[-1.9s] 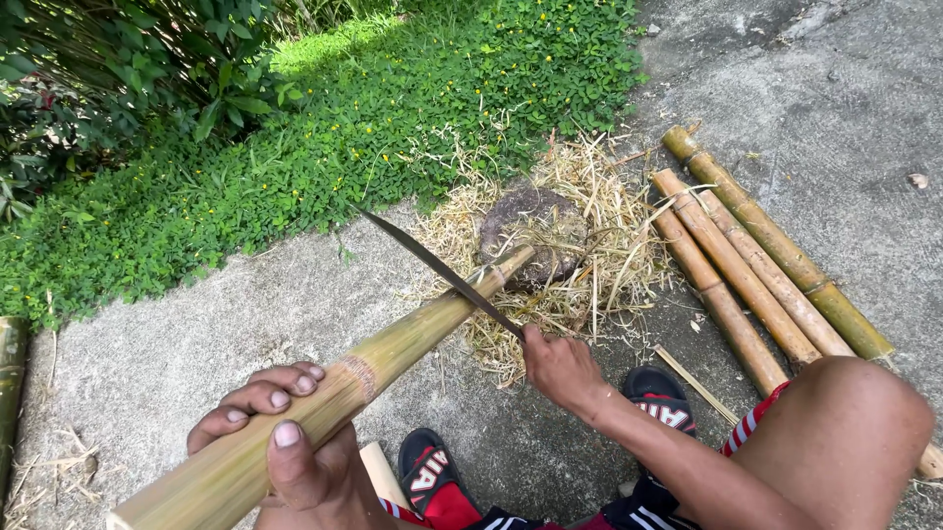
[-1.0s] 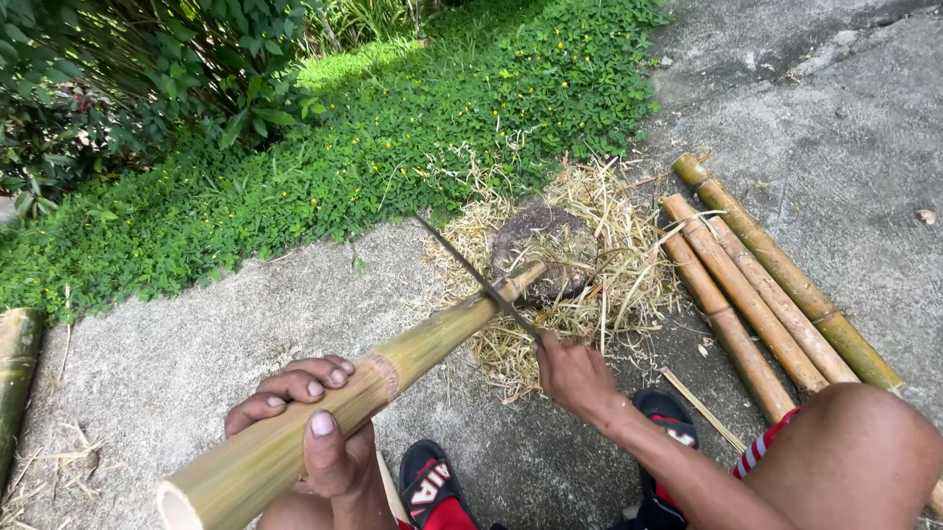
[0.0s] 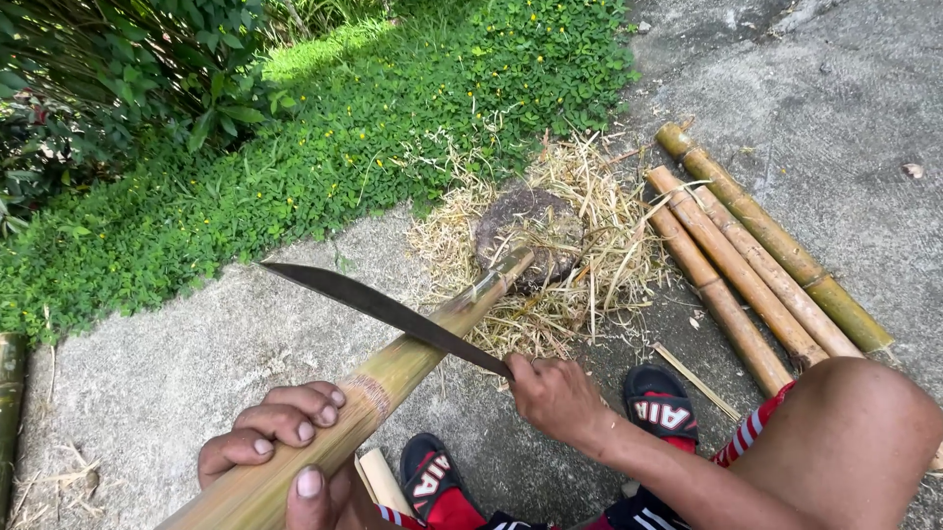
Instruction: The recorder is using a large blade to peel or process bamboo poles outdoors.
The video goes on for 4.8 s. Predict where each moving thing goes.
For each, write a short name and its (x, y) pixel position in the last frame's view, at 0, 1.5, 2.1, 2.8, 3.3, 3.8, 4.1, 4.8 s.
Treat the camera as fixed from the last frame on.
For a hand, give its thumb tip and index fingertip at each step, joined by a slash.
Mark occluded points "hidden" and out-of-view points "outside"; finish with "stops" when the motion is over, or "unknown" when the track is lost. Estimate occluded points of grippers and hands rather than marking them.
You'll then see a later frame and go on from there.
long dark machete: (408, 321) (482, 265) (437, 283) (470, 267) (470, 268) (500, 255) (550, 271) (509, 267)
left hand: (309, 457)/(267, 447) (315, 461)/(272, 438) (314, 455)/(272, 441) (317, 455)/(275, 435) (306, 440)/(266, 432) (315, 453)/(271, 436) (320, 430)/(270, 408) (306, 461)/(246, 437)
right hand: (527, 366)/(516, 364) (549, 327)/(548, 333) (529, 335)/(532, 337) (541, 326)/(546, 337) (538, 328)/(541, 330) (557, 311)/(559, 319) (581, 322)/(579, 325) (554, 339)/(554, 331)

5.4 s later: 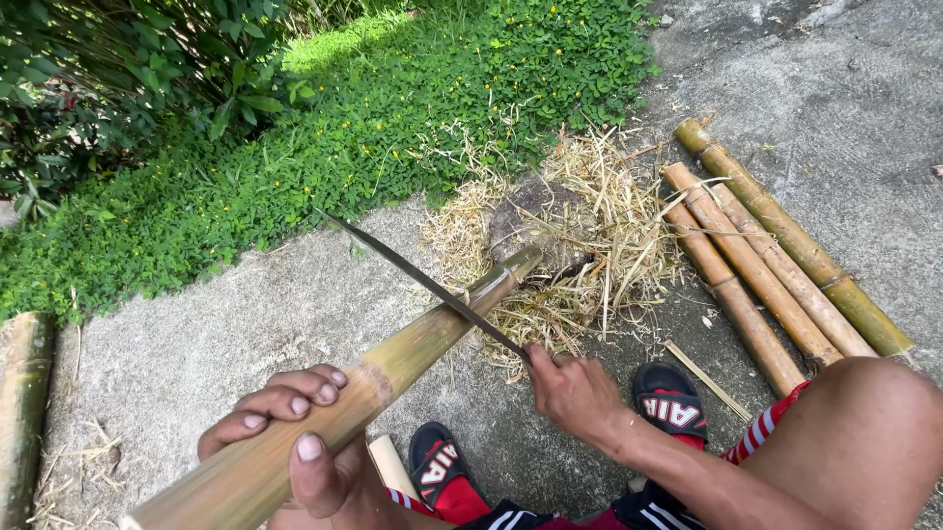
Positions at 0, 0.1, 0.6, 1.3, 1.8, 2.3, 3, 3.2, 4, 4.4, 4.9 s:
partly peeled bamboo pole: (371, 383) (373, 390) (362, 385) (353, 393) (357, 388) (359, 387) (357, 385) (355, 387) (358, 389) (349, 388) (344, 373)
long dark machete: (439, 291) (420, 307) (456, 282) (481, 269) (454, 282) (415, 311) (453, 284) (509, 260) (483, 278) (504, 265) (540, 266)
left hand: (298, 435)/(250, 434) (314, 445)/(261, 441) (299, 437)/(249, 436) (284, 440)/(244, 441) (283, 437)/(236, 436) (287, 432)/(238, 441) (278, 421)/(242, 435) (285, 430)/(235, 432) (277, 422)/(235, 435) (273, 423)/(227, 437) (295, 402)/(229, 391)
right hand: (535, 363)/(533, 351) (535, 369)/(529, 351) (537, 341)/(540, 345) (555, 323)/(557, 331) (548, 331)/(550, 335) (530, 366)/(529, 361) (540, 339)/(545, 343) (567, 327)/(569, 336) (551, 336)/(555, 345) (556, 320)/(561, 342) (581, 326)/(585, 322)

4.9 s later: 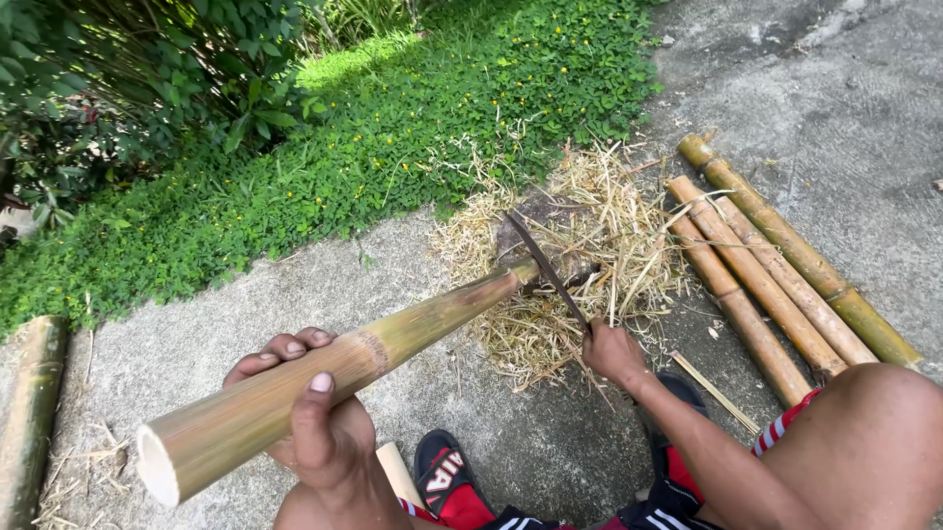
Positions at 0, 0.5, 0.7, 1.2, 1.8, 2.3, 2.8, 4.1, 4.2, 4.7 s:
partly peeled bamboo pole: (370, 352) (369, 381) (376, 379) (379, 367) (375, 370) (363, 365) (365, 366) (362, 369) (364, 376) (351, 369)
long dark machete: (550, 274) (546, 276) (431, 305) (406, 307) (453, 289) (462, 283) (455, 292) (462, 287) (491, 280) (486, 271)
left hand: (325, 375)/(267, 362) (314, 407)/(266, 398) (323, 411)/(275, 407) (318, 409)/(285, 416) (308, 409)/(270, 413) (292, 394)/(263, 404) (296, 399)/(258, 404) (290, 401)/(254, 411) (286, 396)/(250, 406) (276, 405)/(233, 412)
right hand: (589, 333)/(593, 330) (574, 336)/(572, 350) (522, 376)/(526, 379) (519, 393)/(523, 386) (531, 357)/(535, 362) (539, 352)/(541, 358) (543, 340)/(549, 347) (537, 351)/(538, 360) (547, 337)/(550, 349) (542, 339)/(542, 348)

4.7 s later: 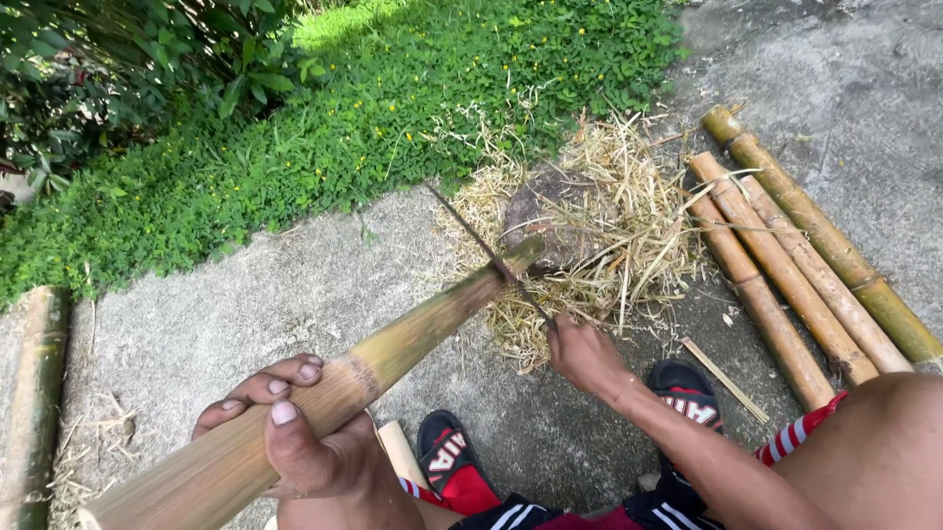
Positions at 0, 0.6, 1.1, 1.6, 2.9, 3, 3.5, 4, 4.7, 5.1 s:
partly peeled bamboo pole: (355, 377) (358, 386) (355, 384) (351, 384) (354, 386) (359, 391) (386, 388) (390, 387) (391, 386) (387, 395)
long dark machete: (498, 262) (443, 298) (457, 285) (548, 259) (528, 265) (557, 273) (392, 339) (446, 301) (513, 266) (539, 269)
left hand: (275, 418)/(230, 424) (280, 411)/(233, 419) (273, 419)/(224, 425) (270, 413)/(222, 419) (272, 408)/(226, 419) (278, 409)/(229, 415) (335, 445)/(277, 424) (332, 438)/(286, 434) (322, 430)/(287, 435) (322, 426)/(285, 432)
right hand: (556, 335)/(555, 343) (532, 362)/(538, 374) (543, 345)/(548, 354) (586, 327)/(590, 340) (578, 336)/(579, 342) (593, 336)/(593, 337) (521, 416)/(532, 409) (546, 376)/(546, 376) (578, 353)/(570, 343) (604, 357)/(590, 344)

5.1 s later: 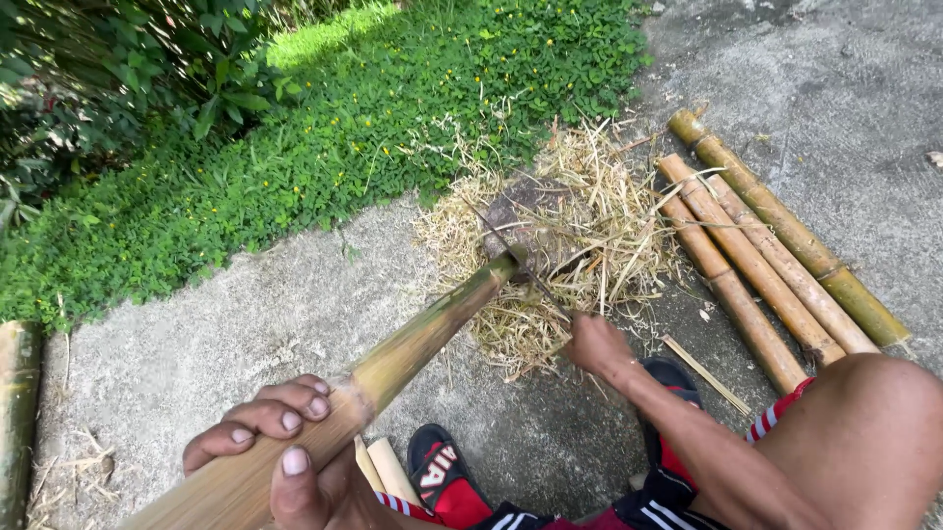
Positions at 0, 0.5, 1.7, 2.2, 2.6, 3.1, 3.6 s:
partly peeled bamboo pole: (355, 400) (349, 401) (347, 384) (367, 399) (365, 401) (362, 394) (365, 382)
long dark machete: (517, 261) (422, 297) (522, 259) (359, 337) (421, 303) (390, 318) (365, 325)
left hand: (288, 437)/(251, 446) (288, 440)/(244, 442) (279, 428)/(231, 418) (311, 446)/(265, 455) (303, 435)/(258, 439) (302, 422)/(240, 430) (302, 420)/(244, 437)
right hand: (587, 343)/(572, 331) (532, 361)/(527, 361) (578, 350)/(573, 331) (499, 411)/(509, 409) (527, 371)/(525, 361) (511, 392)/(511, 395) (489, 385)/(495, 379)

